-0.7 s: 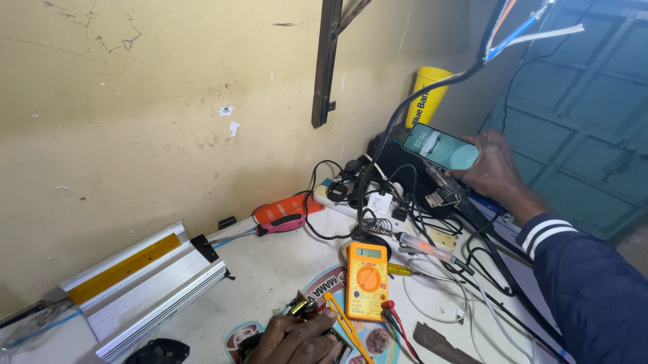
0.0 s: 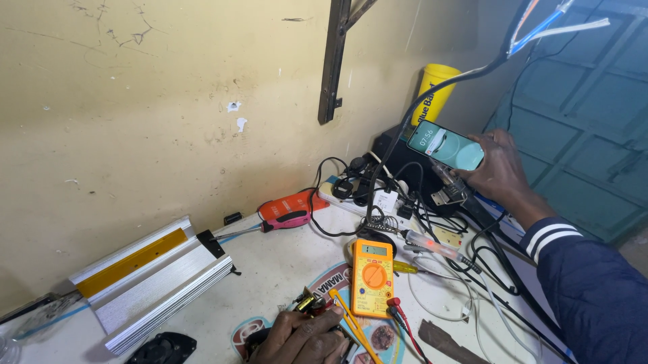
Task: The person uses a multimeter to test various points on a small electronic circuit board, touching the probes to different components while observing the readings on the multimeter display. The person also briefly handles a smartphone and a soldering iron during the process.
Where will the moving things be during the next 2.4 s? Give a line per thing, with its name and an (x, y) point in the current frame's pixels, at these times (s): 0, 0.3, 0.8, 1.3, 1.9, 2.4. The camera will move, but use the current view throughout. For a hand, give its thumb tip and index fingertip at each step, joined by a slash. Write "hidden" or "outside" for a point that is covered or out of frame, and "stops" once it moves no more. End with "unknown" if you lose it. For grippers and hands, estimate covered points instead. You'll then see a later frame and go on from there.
smartphone: (446, 147) (446, 147) (446, 146) (442, 150) (438, 191) (438, 191)
left hand: (353, 344)/(341, 342) (350, 343)/(339, 341) (354, 352)/(349, 346) (341, 338)/(344, 324) (345, 346)/(348, 332) (349, 339)/(349, 332)
right hand: (455, 175)/(470, 137) (454, 174)/(472, 136) (454, 174)/(471, 137) (452, 164)/(475, 149) (429, 326)/(433, 322) (363, 358)/(361, 336)

